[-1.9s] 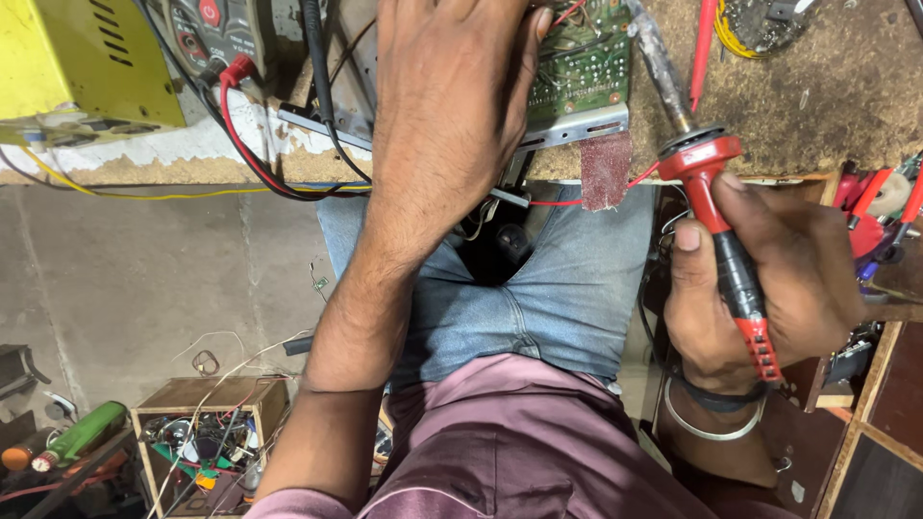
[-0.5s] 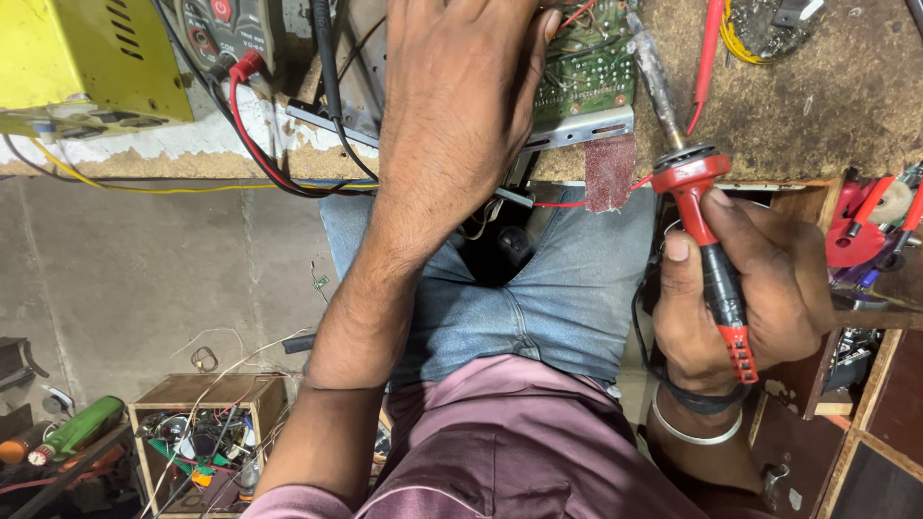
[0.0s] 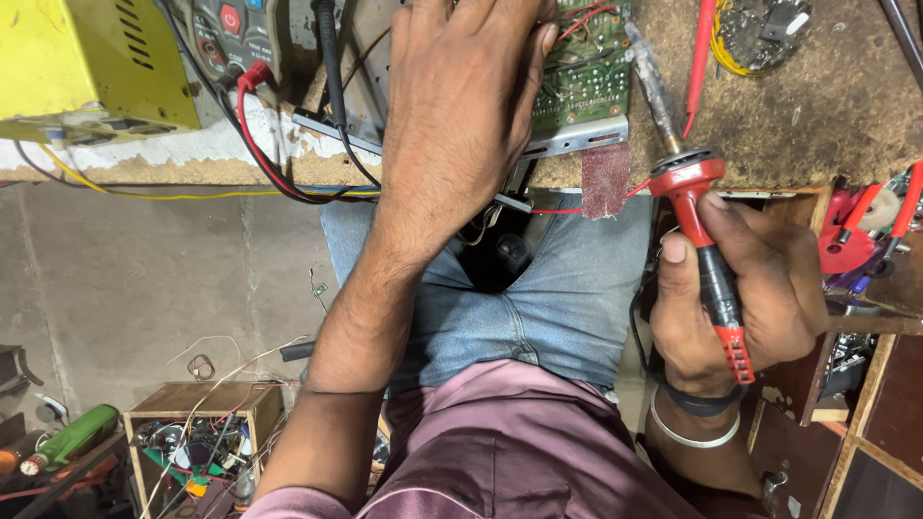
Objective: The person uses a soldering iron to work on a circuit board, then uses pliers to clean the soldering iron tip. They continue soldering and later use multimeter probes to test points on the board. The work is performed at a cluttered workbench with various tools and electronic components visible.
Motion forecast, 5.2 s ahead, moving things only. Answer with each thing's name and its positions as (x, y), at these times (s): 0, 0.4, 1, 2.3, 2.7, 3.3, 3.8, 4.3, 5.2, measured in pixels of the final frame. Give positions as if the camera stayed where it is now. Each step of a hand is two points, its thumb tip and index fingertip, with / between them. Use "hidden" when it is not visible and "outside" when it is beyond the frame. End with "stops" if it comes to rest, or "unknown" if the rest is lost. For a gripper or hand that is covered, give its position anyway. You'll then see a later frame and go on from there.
red and black soldering iron: (688, 199) (687, 186) (686, 196) (721, 162) (729, 157) (725, 156) (721, 156) (766, 132) (809, 97)
left hand: (540, 40)/(539, 9) (540, 40)/(535, 12) (539, 37)/(538, 7) (543, 58)/(526, 33) (543, 59)/(526, 34) stops
right hand: (671, 233)/(718, 203) (668, 224)/(715, 197) (670, 231)/(722, 198) (704, 203)/(748, 169) (713, 199)/(760, 165) (710, 202)/(755, 168) (709, 202)/(755, 170) (774, 185)/(803, 142) (839, 147)/(849, 101)

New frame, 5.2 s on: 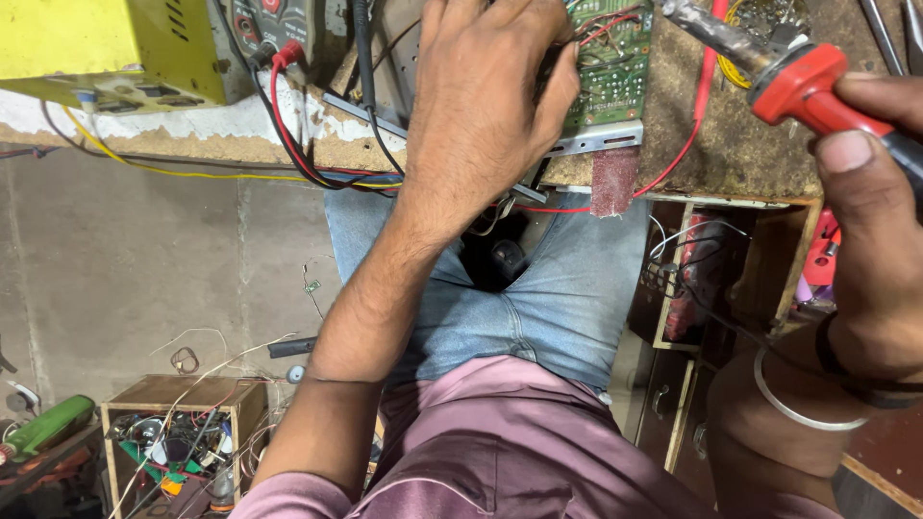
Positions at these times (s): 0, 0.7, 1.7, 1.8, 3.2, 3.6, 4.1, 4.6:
red and black soldering iron: (815, 101) (810, 100) (713, 228) (715, 228) (703, 191) (731, 175) (756, 161) (726, 174)
left hand: (572, 51)/(554, 35) (573, 50)/(556, 34) (573, 54)/(562, 32) (572, 53)/(563, 35) (561, 54)/(562, 19) stops
right hand: (842, 146)/(851, 106) (834, 156)/(845, 116) (718, 272)/(735, 240) (715, 266)/(736, 234) (689, 227)/(729, 199) (737, 207)/(756, 182) (763, 199)/(789, 172) (721, 212)/(762, 182)

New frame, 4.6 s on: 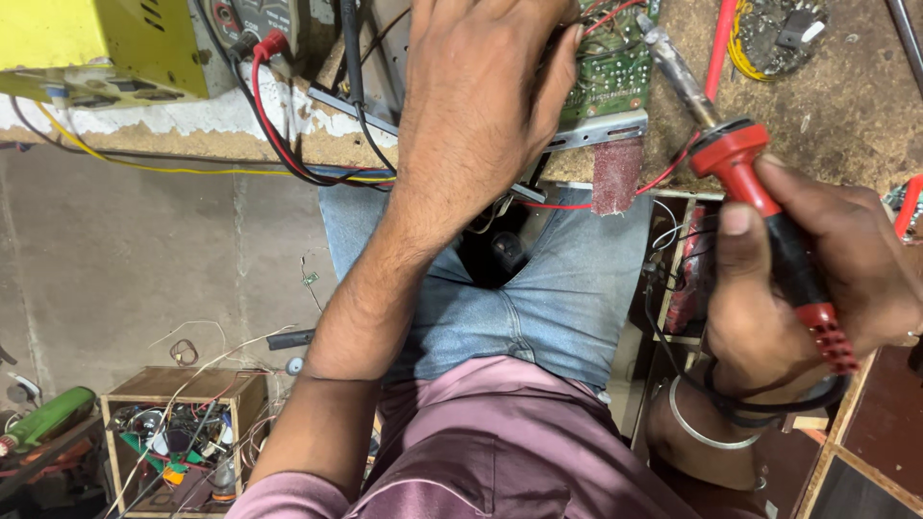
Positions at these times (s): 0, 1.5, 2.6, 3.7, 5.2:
red and black soldering iron: (740, 173) outside hidden hidden hidden
red multimeter probe: (720, 46) (720, 46) (720, 46) (790, 285) (660, 343)
left hand: (566, 42)/(568, 4) (568, 44)/(559, 14) outside (492, 305)/(488, 291) (597, 228)/(621, 236)
right hand: (733, 214)/(778, 182) outside unknown

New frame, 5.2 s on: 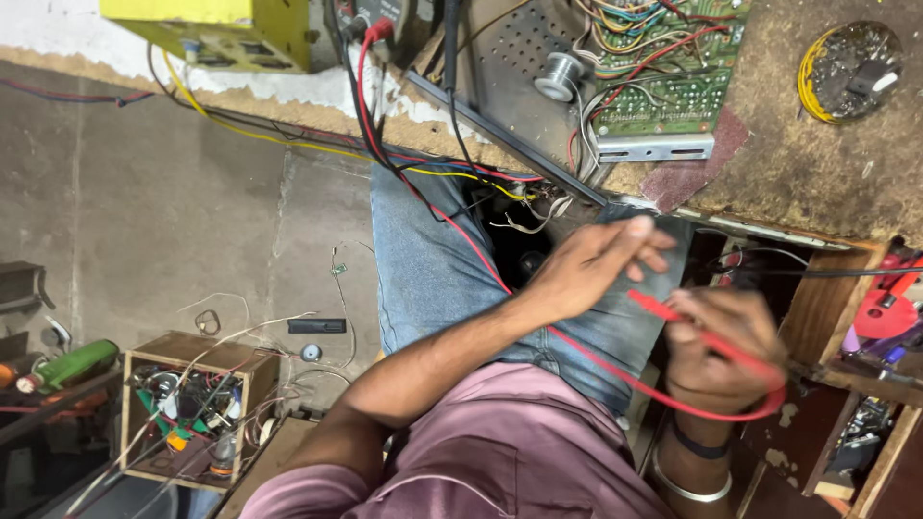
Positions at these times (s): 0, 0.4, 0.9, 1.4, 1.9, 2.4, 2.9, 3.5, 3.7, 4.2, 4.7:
red multimeter probe: (699, 334) (741, 242) (711, 215) (689, 208) (677, 214) (656, 231) (662, 234) (666, 228) (665, 229) (673, 219) (674, 217)
black multimeter probe: (451, 40) (451, 40) (451, 40) (451, 40) (451, 40) (451, 40) (444, 60) (519, 75) (577, 61) (541, 3) (558, 4)
left hand: (644, 228)/(664, 242) (598, 237)/(589, 230) (596, 238)/(587, 226) (596, 238)/(586, 227) (598, 240)/(592, 227) (591, 295)/(591, 281) (428, 129)/(436, 32) (473, 138)/(469, 71) (487, 42)/(505, 30) outside outside
right hand: (679, 311)/(683, 295) (703, 270)/(714, 248) (669, 240)/(683, 229) (621, 218)/(657, 155) (618, 172)/(622, 129) (618, 177)/(623, 138) (618, 184)/(626, 150) (627, 185)/(631, 154) stops

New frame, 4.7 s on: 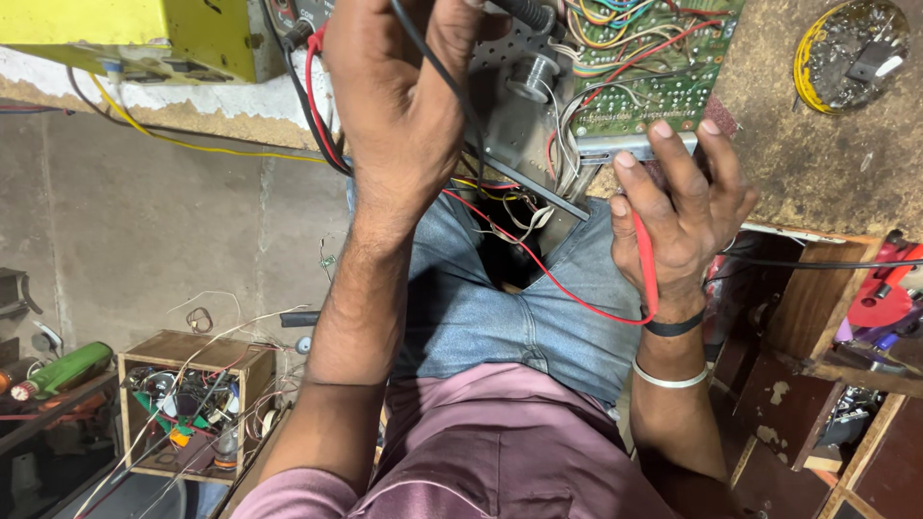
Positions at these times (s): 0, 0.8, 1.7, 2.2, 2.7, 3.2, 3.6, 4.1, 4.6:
black multimeter probe: (516, 6) (520, 8) outside outside outside (491, 4) (491, 14) (491, 27) (523, 76)
left hand: outside outside outside outside outside outside outside (524, 32)/(511, 19) (570, 97)/(561, 65)
right hand: (607, 187)/(613, 156) (608, 187)/(615, 160) (610, 188)/(615, 157) (609, 188)/(613, 159) (608, 188)/(614, 160) (605, 188)/(637, 177) (607, 185)/(637, 187) stops

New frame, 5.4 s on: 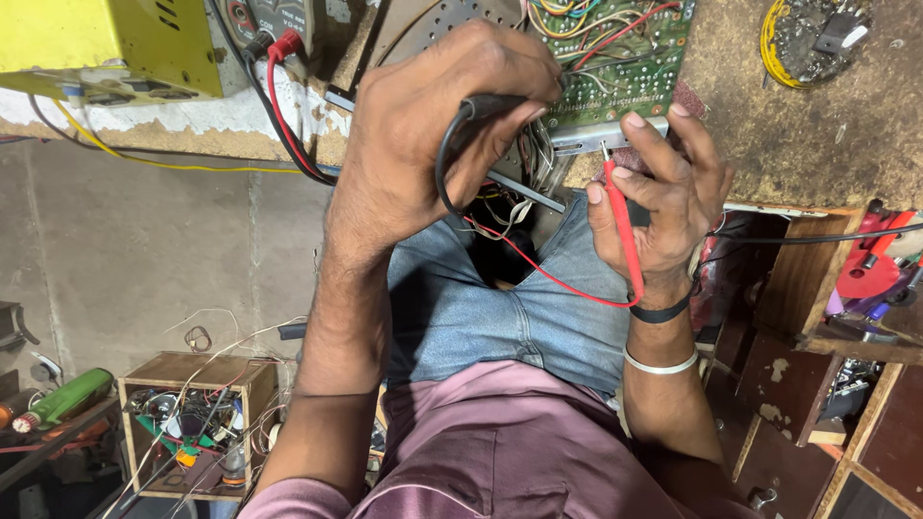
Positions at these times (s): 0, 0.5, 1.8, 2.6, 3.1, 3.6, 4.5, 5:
black multimeter probe: (502, 104) (499, 85) (513, 84) (505, 80) (510, 83) (506, 89) stops

